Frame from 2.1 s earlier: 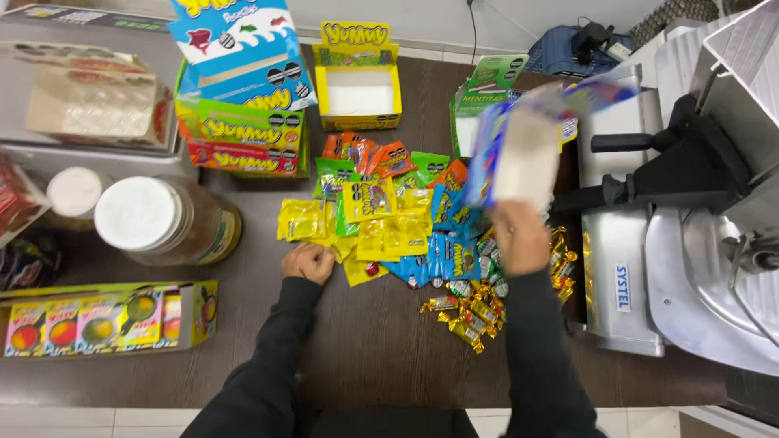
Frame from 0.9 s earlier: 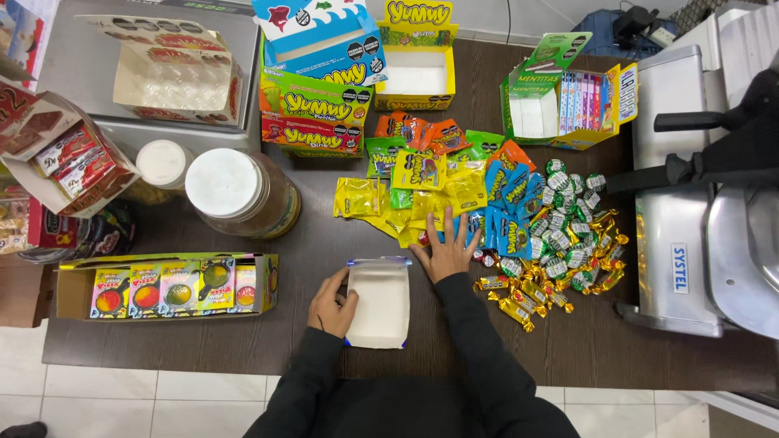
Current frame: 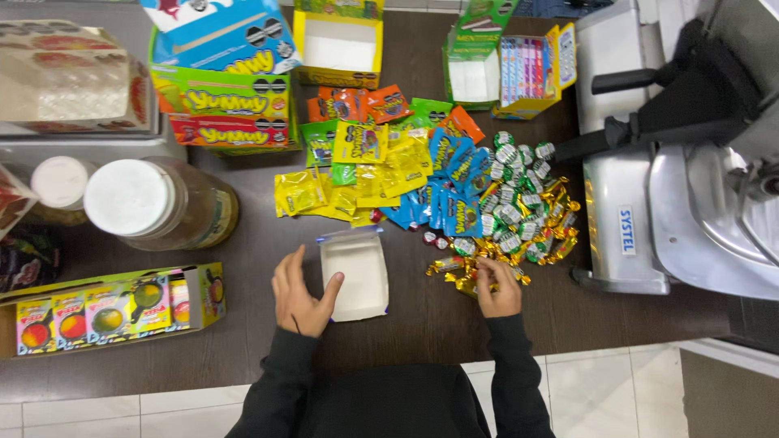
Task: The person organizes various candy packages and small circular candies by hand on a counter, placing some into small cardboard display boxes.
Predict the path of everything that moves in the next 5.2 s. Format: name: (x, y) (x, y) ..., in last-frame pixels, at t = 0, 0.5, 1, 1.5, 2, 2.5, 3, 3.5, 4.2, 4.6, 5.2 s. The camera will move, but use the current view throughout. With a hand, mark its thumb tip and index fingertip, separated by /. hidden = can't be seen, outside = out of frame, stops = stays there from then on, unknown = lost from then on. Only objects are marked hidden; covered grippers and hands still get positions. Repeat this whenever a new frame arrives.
gold-wrapped candy: (448, 264) (440, 273) (429, 285) (373, 281) (361, 259) (348, 246) stops
gold-wrapped candy: (464, 285) (470, 290) (471, 299) (403, 279) (393, 265) (390, 276) (337, 267) (350, 255) stops
gold-wrapped candy: hidden hidden hidden hidden hidden hidden hidden hidden hidden (473, 282) (420, 292)
gold-wrapped candy: hidden hidden hidden hidden hidden hidden hidden hidden hidden (478, 268) (430, 292)
left hand: (343, 277)/(307, 248) (440, 287)/(450, 260) (428, 294)/(427, 274) (385, 305)/(369, 284) (352, 265)/(350, 267) (349, 263)/(352, 263) (324, 272)/(318, 264) (327, 278)/(323, 270) (334, 280)/(330, 276) (371, 288)/(379, 288) (407, 310)/(418, 300)
right hand: (478, 269)/(473, 258) (467, 300)/(469, 278) (455, 297)/(460, 279) (381, 279)/(387, 266) (373, 268)/(372, 257) (390, 263)/(378, 261) (341, 270)/(346, 255) (359, 269)/(355, 260) (407, 266)/(413, 264) (467, 292)/(475, 279) (416, 307)/(420, 272)

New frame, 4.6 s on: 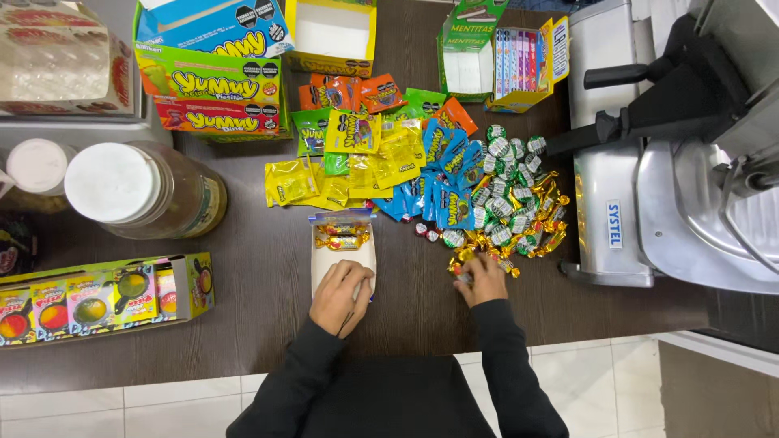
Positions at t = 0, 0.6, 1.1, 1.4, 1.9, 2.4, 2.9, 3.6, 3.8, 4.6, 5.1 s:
gold-wrapped candy: (464, 275) (413, 285) (372, 287) (351, 276) (354, 272) (346, 247) (346, 251) stops
gold-wrapped candy: (470, 262) (422, 284) (375, 270) (359, 259) (360, 259) (381, 243) (374, 250) (345, 270) (343, 267) (347, 275) (347, 275)
left hand: (364, 281)/(372, 280) (400, 303)/(410, 292) (370, 288)/(369, 281) (351, 281)/(345, 279) (352, 282)/(341, 282) (354, 262)/(356, 260) (350, 261)/(347, 260) (317, 274)/(316, 270) (318, 274)/(317, 270) (466, 261)/(472, 251) (467, 249)/(465, 242)
right hand: (458, 286)/(466, 272) (408, 300)/(413, 265) (382, 279)/(369, 257) (369, 269)/(357, 248) (368, 270)/(350, 247) (383, 249)/(378, 232) (381, 260)/(380, 240) (350, 270)/(350, 266) (351, 272)/(347, 270) (485, 277)/(506, 255) (475, 277)/(489, 251)

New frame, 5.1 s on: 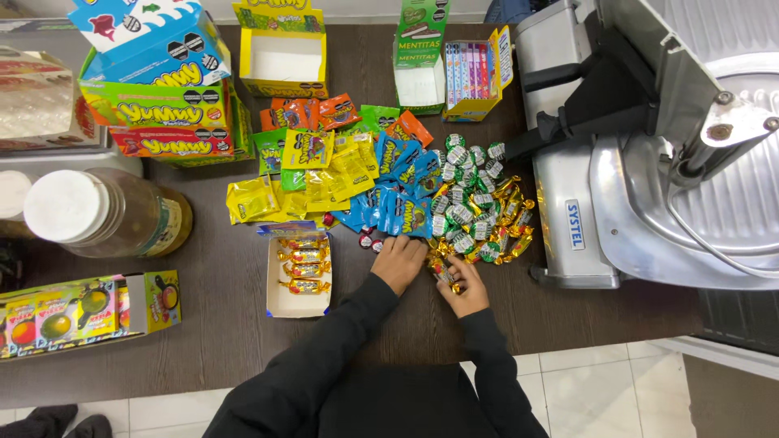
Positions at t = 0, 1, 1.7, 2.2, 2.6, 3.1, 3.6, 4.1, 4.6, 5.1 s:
gold-wrapped candy: (435, 260) (226, 288) (309, 252) (312, 246) (293, 245) hidden hidden hidden hidden hidden
gold-wrapped candy: (449, 279) (303, 294) (309, 303) (309, 303) (309, 303) (309, 303) (309, 303) (309, 303) hidden hidden
gold-wrapped candy: hidden hidden hidden hidden hidden hidden (454, 261) (439, 266) (335, 273) (308, 257)
bunch of gold-wrapped candies: hidden hidden hidden hidden hidden (497, 239) (508, 234) (499, 243) (442, 266) (342, 262)
round green and white foil candy: (395, 253) (377, 267) stops
left hand: (423, 255)/(421, 248) (244, 300)/(228, 274) (312, 252)/(315, 249) (304, 252)/(309, 248) (302, 286)/(304, 281) (410, 282)/(418, 269) (424, 254)/(427, 249) (427, 272)/(427, 260) (328, 283)/(331, 270) (304, 271)/(303, 255)
right hand: (437, 285)/(451, 257) (317, 302)/(311, 293) (329, 274)/(345, 262) (338, 263)/(348, 252) (412, 262)/(421, 255) (442, 262)/(468, 238) (490, 240)/(508, 231) (479, 249)/(516, 236) (431, 273)/(444, 250) (332, 282)/(345, 245)

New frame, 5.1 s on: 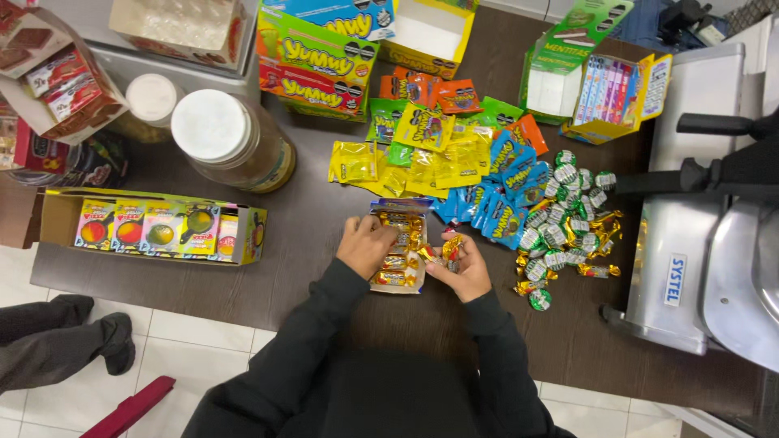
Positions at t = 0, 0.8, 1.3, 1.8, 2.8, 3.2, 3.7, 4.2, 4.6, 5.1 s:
bunch of gold-wrapped candies: (446, 252) (423, 263) (425, 257) (428, 254) (397, 247) (397, 254) stops
gold-wrapped candy: (598, 271) (598, 271) (598, 271) (598, 271) (598, 271) (598, 271) (598, 271) (598, 271) (598, 271) (569, 289)
left hand: (391, 247)/(396, 231) (393, 257)/(401, 240) (385, 258)/(385, 247) (389, 253)/(391, 245) (384, 270)/(385, 264) (386, 262)/(384, 263) (375, 237)/(360, 224) (398, 261)/(390, 262) (488, 306)/(477, 300) (521, 300)/(525, 289)
right hand: (429, 268)/(447, 235) (405, 271)/(428, 268) (402, 258)/(424, 263) (426, 267)/(429, 247) (403, 273)/(403, 262) (403, 269)/(402, 255) (427, 255)/(446, 235) (425, 260)/(434, 246) (557, 275)/(564, 267) (557, 292)/(568, 276)

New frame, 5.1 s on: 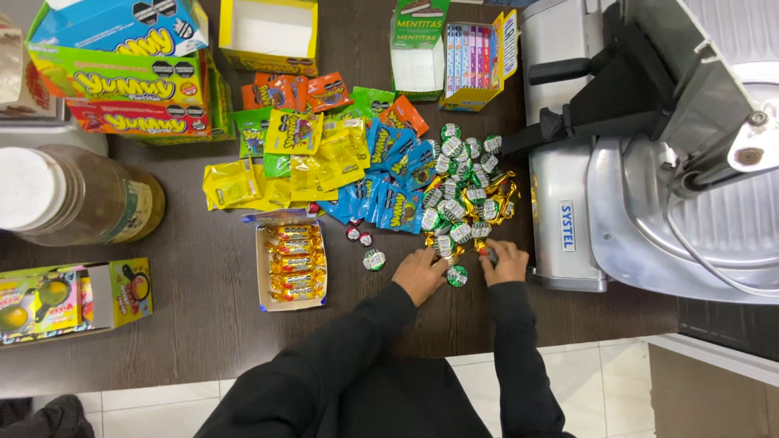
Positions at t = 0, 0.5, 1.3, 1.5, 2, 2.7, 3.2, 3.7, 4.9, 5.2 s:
gold-wrapped candy: (446, 259) (370, 301) (235, 289) (259, 275) (291, 237) (280, 234) hidden hidden hidden hidden
gold-wrapped candy: (489, 252) (450, 269) (300, 276) (290, 285) (288, 290) (288, 290) (288, 290) (288, 290) hidden hidden
bunch of gold-wrapped candies: hidden hidden hidden hidden (494, 197) (494, 197) (486, 211) (465, 242) (347, 272) (295, 265)
left hand: (443, 276)/(443, 264) (368, 311)/(365, 288) (244, 296)/(232, 278) (262, 281)/(260, 267) (283, 232)/(285, 233) (398, 285)/(393, 283) (427, 284)/(421, 286) (425, 276)/(432, 259) (292, 272)/(278, 252) (292, 259)/(277, 275)
right hand: (482, 257)/(487, 239) (431, 277)/(439, 254) (301, 291)/(306, 287) (305, 283)/(309, 284) (328, 272)/(339, 266) (461, 227)/(477, 221) (474, 221)/(487, 198) (453, 252)/(470, 221) (341, 265)/(343, 249) (293, 280)/(304, 253)

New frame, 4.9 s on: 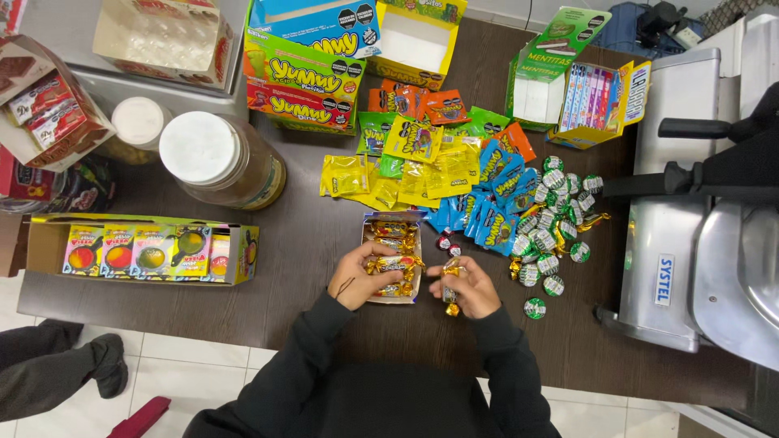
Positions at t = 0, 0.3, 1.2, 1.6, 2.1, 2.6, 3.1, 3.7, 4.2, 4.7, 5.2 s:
bunch of gold-wrapped candies: (452, 285) (408, 269) (409, 249) (431, 263) (424, 260) (395, 260) (392, 259) (396, 262) (391, 256) stops
gold-wrapped candy: (593, 223) (593, 223) (593, 223) (593, 223) (593, 223) (593, 223) (593, 223) (593, 223) (593, 223) (588, 220) (563, 246)
left hand: (403, 275)/(391, 253) (400, 262)/(380, 273) (388, 259)/(388, 245) (390, 249)/(388, 244) (390, 251)/(385, 247) (384, 274)/(389, 247) (390, 284)/(387, 262) (387, 269)/(382, 259) (470, 292)/(460, 288) (504, 308)/(498, 302) (557, 251)/(564, 243)
right hand: (442, 277)/(442, 262) (398, 282)/(409, 258) (402, 255)/(403, 236) (425, 254)/(417, 239) (434, 254)/(430, 244) (409, 269)/(412, 250) (395, 264)/(399, 249) (407, 273)/(409, 261) (478, 268)/(486, 266) (578, 220)/(600, 212) (553, 247)/(578, 230)

